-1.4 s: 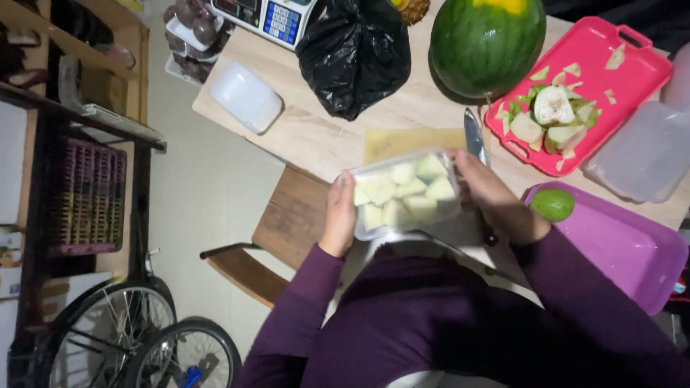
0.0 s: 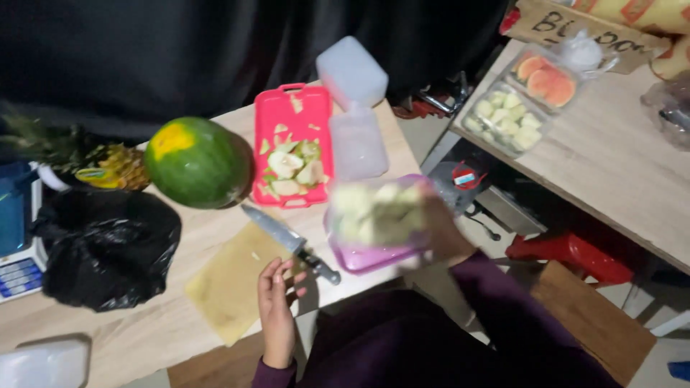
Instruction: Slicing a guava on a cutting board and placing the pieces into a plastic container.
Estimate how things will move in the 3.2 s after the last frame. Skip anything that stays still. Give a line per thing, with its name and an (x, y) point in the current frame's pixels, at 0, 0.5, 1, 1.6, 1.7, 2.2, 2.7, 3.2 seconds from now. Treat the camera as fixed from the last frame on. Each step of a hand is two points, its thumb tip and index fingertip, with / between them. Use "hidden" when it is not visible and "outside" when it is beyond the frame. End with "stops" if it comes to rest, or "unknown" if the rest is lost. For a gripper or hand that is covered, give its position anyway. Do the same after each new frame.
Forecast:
clear plastic container of guava pieces: (377, 213) (521, 104) (535, 97) (533, 99) (523, 100) (509, 129) hidden hidden
left hand: (276, 278)/(279, 263) (349, 245)/(348, 241) (358, 243)/(357, 238) (366, 239)/(364, 235) (365, 241)/(364, 238) (412, 241)/(417, 234) (348, 288)/(341, 280) (266, 374)/(263, 364)
right hand: (420, 203)/(417, 210) (568, 99)/(551, 105) (557, 102)/(538, 110) (483, 119)/(489, 87) (490, 118)/(484, 90) (403, 173)/(393, 181) (329, 268)/(325, 264) (256, 264)/(252, 263)

